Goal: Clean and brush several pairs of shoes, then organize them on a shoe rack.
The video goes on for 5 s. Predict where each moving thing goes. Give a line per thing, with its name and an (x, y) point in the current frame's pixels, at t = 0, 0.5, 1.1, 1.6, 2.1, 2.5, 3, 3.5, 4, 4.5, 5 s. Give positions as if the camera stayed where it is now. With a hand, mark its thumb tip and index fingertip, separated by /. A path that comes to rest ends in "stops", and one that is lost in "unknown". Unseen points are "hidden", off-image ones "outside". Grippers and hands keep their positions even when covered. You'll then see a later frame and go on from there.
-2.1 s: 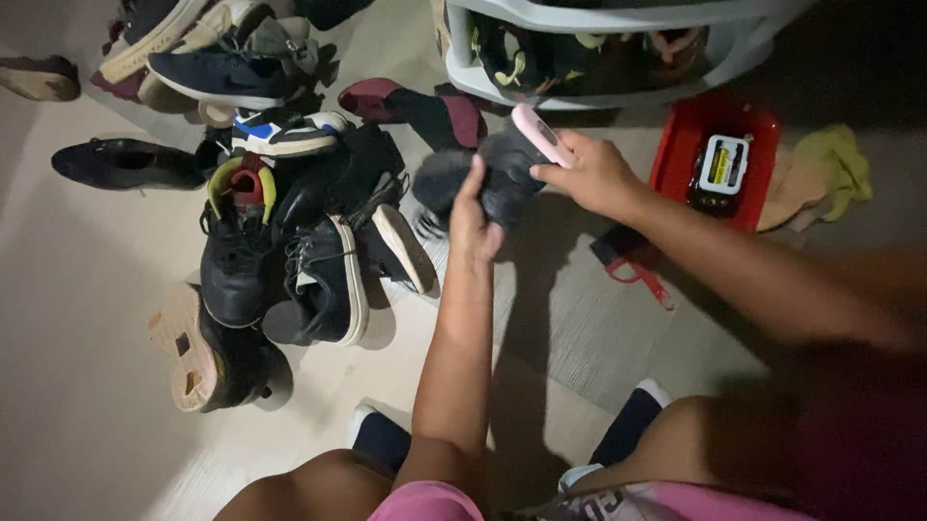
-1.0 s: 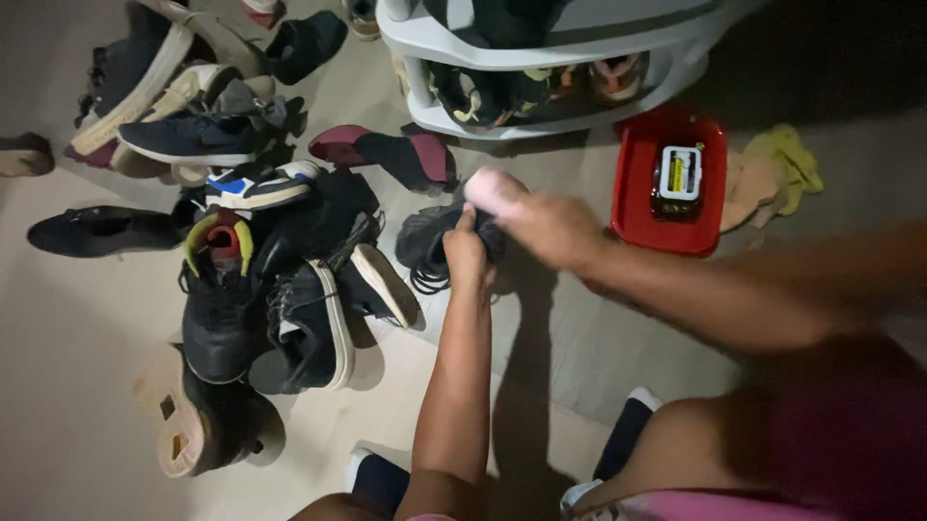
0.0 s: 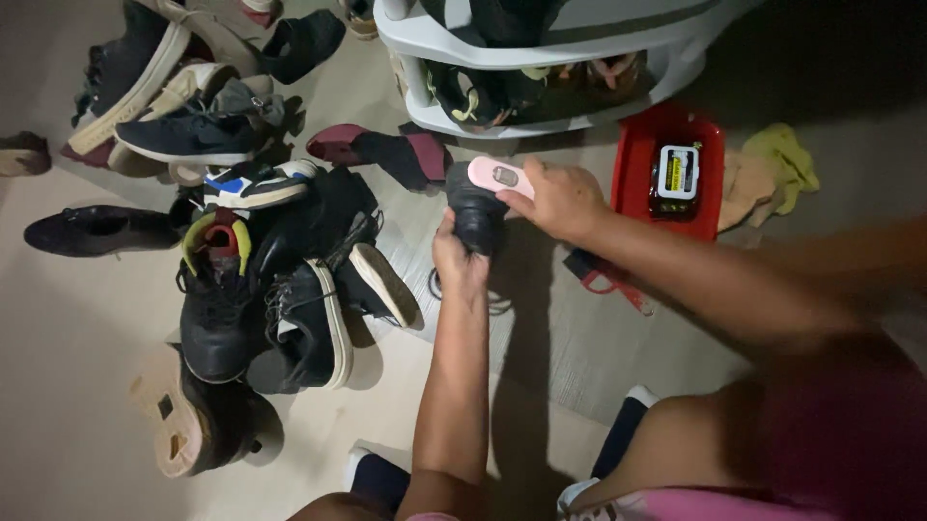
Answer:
black lace-up shoe with black sole: (475, 214) (478, 211) (463, 229) (458, 257) (475, 257) (482, 257) (487, 253) (473, 262) (483, 265) (499, 269) (482, 189)
pink shoe brush: (503, 179) (526, 155) (487, 191) (441, 234) (454, 232) (505, 204) (462, 249) (517, 226) (545, 196) (537, 197) (557, 233)
left hand: (446, 207)/(463, 197) (445, 212)/(451, 199) (439, 230)/(448, 223) (434, 245)/(445, 238) (444, 250)/(456, 243) (437, 260)/(453, 258) (438, 264)/(453, 253) (442, 267)/(459, 257) (443, 276)/(462, 268) (483, 279)/(489, 267) (487, 225)/(475, 201)
right hand: (497, 201)/(526, 182) (521, 176)/(541, 174) (495, 221)/(515, 218) (454, 242)/(469, 227) (471, 242)/(458, 204) (521, 220)/(519, 197) (484, 267)/(466, 236) (535, 232)/(527, 208) (550, 199)/(553, 200) (554, 203)/(545, 190) (544, 168)/(547, 153)

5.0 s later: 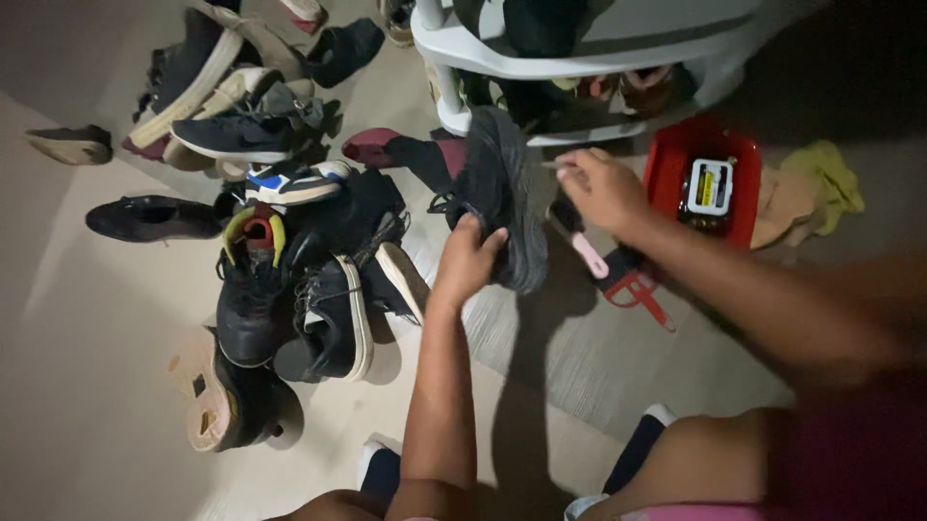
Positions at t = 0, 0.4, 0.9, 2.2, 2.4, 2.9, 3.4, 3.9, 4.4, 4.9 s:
black lace-up shoe with black sole: (500, 195) (518, 96) (538, 72) (561, 46) (573, 41) (568, 41) outside hidden hidden hidden
black high-top sneaker with yellow-red collar: (251, 285) (251, 285) (251, 285) (251, 285) (251, 285) (251, 285) (251, 285) (251, 285) (222, 256) (199, 251)
left hand: (503, 231)/(493, 208) (540, 149)/(521, 138) (556, 168)/(537, 102) (525, 39)/(532, 14) (541, 41)/(551, 7) (540, 80)/(547, 42) (466, 117)/(473, 52) (298, 196)/(284, 172) (272, 237)/(230, 222) (218, 218)/(215, 213)
right hand: (563, 178)/(566, 164) (538, 195)/(547, 111) (571, 127)/(562, 58) (577, 53)/(606, 11) (584, 50)/(608, 10) (595, 43)/(614, 7) (589, 19)/outside (514, 108)/(525, 85) (319, 254)/(295, 225) (303, 234)/(259, 214)

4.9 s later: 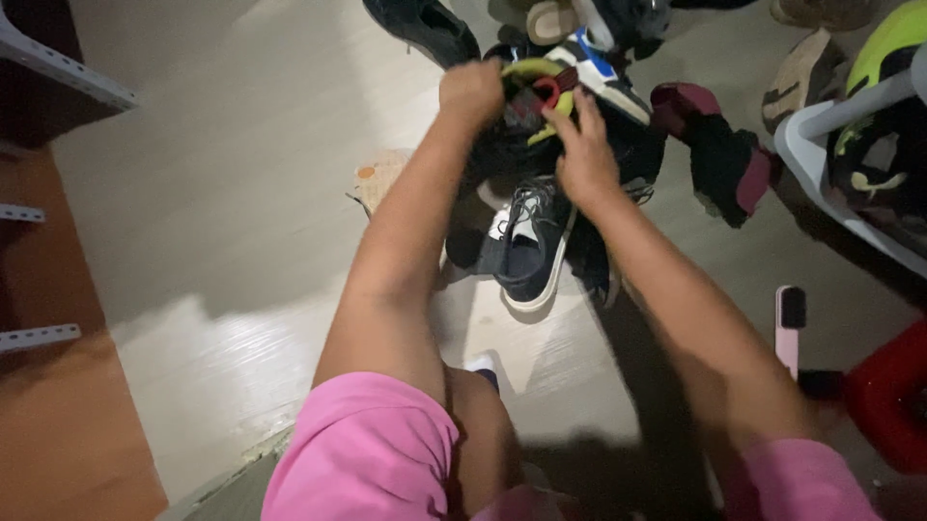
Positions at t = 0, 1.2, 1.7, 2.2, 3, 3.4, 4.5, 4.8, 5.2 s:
pink shoe brush: (788, 331) (788, 331) (788, 331) (793, 362) (776, 364) (782, 342) (774, 314) (728, 337) (789, 304)
black high-top sneaker with yellow-red collar: (519, 123) (795, 301) (789, 328) (807, 377) (791, 370) (764, 324) (800, 347) (816, 334) (784, 330)
left hand: (495, 82)/(492, 74) (732, 311)/(703, 274) (773, 313)/(739, 309) (703, 399)/(768, 341) (732, 306)/(722, 308) (689, 285)/(661, 275) (704, 331)/(675, 289) (700, 322)/(677, 277) (696, 301)/(663, 268)
right hand: (564, 160)/(547, 111) (769, 328)/(751, 324) (791, 336)/(728, 326) (762, 387)/(756, 395) (768, 387)/(776, 380) (770, 368)/(786, 360) (822, 351)/(814, 337) (766, 380)/(796, 338) (817, 355)/(842, 333)

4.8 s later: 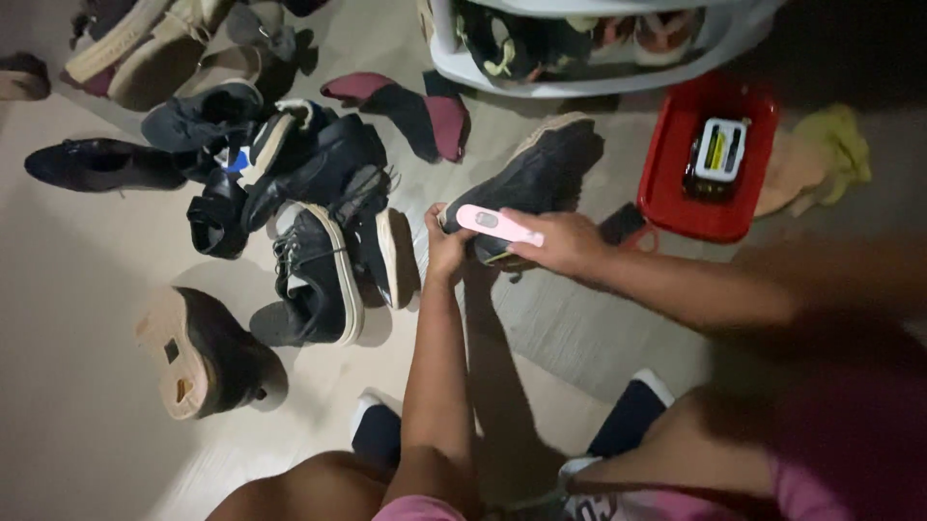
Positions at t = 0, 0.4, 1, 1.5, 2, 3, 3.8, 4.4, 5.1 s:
pink shoe brush: (500, 226) (533, 169) (564, 126) (546, 139) (515, 154) (484, 230) (482, 206) (475, 327) (472, 190)
black high-top sneaker with yellow-red collar: (529, 185) (511, 197) (491, 172) (497, 169) (501, 172) (491, 172) (486, 173) (490, 187) (456, 187)
left hand: (481, 228)/(447, 206) (466, 216)/(439, 205) (458, 196)/(419, 170) (473, 211)/(447, 173) (474, 215)/(449, 177) (460, 186)/(427, 161) (451, 177)/(416, 170) (460, 209)/(426, 179) (415, 195)/(430, 191)
right hand: (515, 243)/(516, 198) (544, 198)/(557, 168) (573, 155)/(580, 123) (546, 173)/(554, 142) (528, 169)/(541, 149) (504, 259)/(501, 223) (494, 238)/(511, 233) (509, 315)/(471, 304) (497, 226)/(490, 168)

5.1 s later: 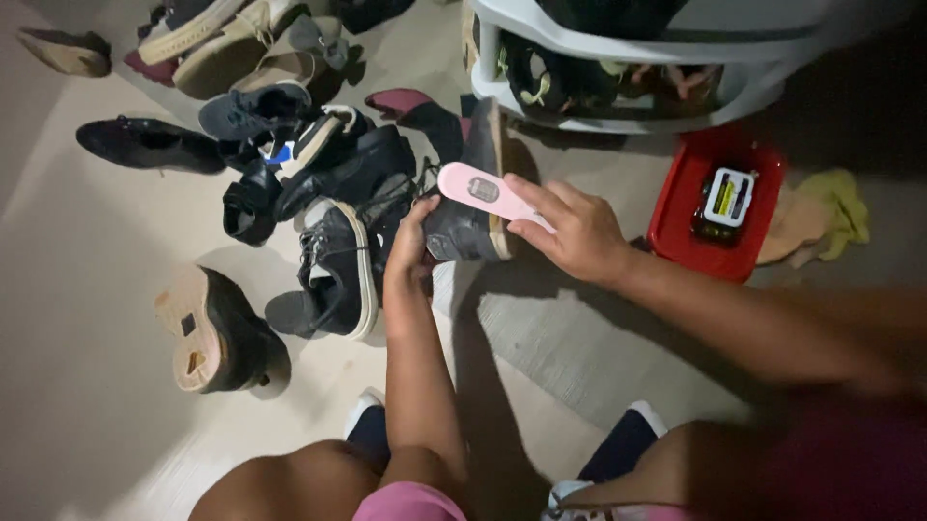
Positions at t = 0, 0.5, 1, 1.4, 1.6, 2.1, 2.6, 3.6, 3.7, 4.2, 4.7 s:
pink shoe brush: (492, 195) (506, 219) (562, 184) (577, 191) (588, 196) (572, 212) (555, 229) stops
black high-top sneaker with yellow-red collar: (475, 195) (446, 151) (516, 186) (511, 238) (501, 235) (535, 201) (738, 156) (853, 44) (838, 41) outside outside
left hand: (435, 199)/(450, 197) (416, 182)/(437, 167) (461, 219)/(482, 213) (454, 242)/(472, 241) (449, 235)/(462, 235) (515, 210)/(488, 187) (709, 216)/(660, 168) (694, 14)/outside (686, 5)/outside (682, 25)/outside (682, 31)/outside
right hand: (513, 232)/(512, 177) (530, 247)/(523, 206) (583, 206)/(580, 188) (596, 218)/(602, 200) (593, 230)/(605, 229) (554, 253)/(561, 182) (658, 297)/(711, 179) (807, 82)/(923, 12) (796, 77)/outside (785, 14)/outside outside

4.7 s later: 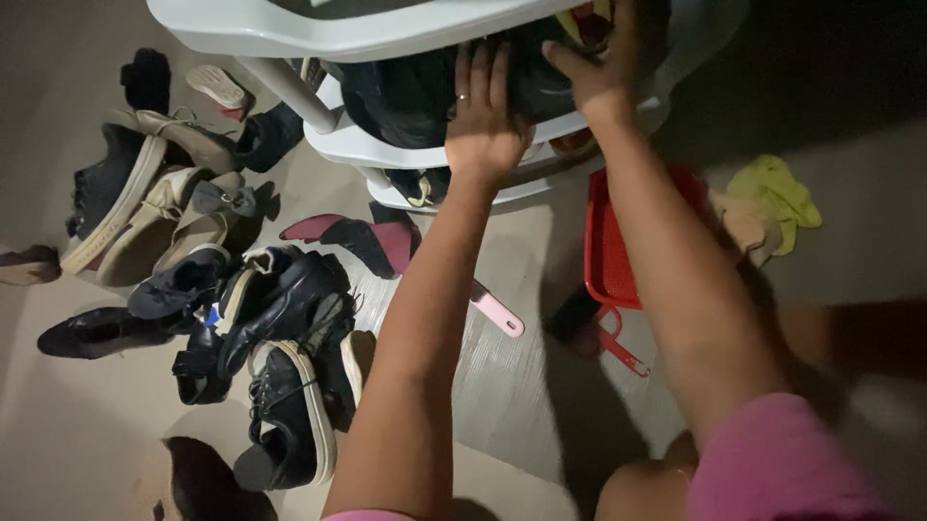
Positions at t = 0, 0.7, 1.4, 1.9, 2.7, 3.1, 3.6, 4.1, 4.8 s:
black high-top sneaker with yellow-red collar: (565, 61) (547, 73) (543, 68) (551, 54) hidden hidden hidden hidden hidden
black high-top sneaker with tan sole: (196, 483) (196, 483) (196, 483) (196, 483) (196, 483) (200, 505) (165, 400) (299, 311) (351, 314)
left hand: (519, 116)/(500, 38) (523, 121)/(493, 53) (509, 118)/(503, 47) (453, 210)/(465, 155) (177, 419)/(163, 416) (161, 461)/(151, 466) (97, 414)/(135, 390) (256, 348)/(270, 289) (297, 347)/(284, 284)
right hand: (545, 47)/outside (526, 58)/outside (527, 70)/outside (484, 171)/(490, 109) (256, 426)/(218, 411) (265, 495)/(236, 477) (233, 417)/(220, 389) (344, 278)/(329, 271) (487, 308)/(492, 289)

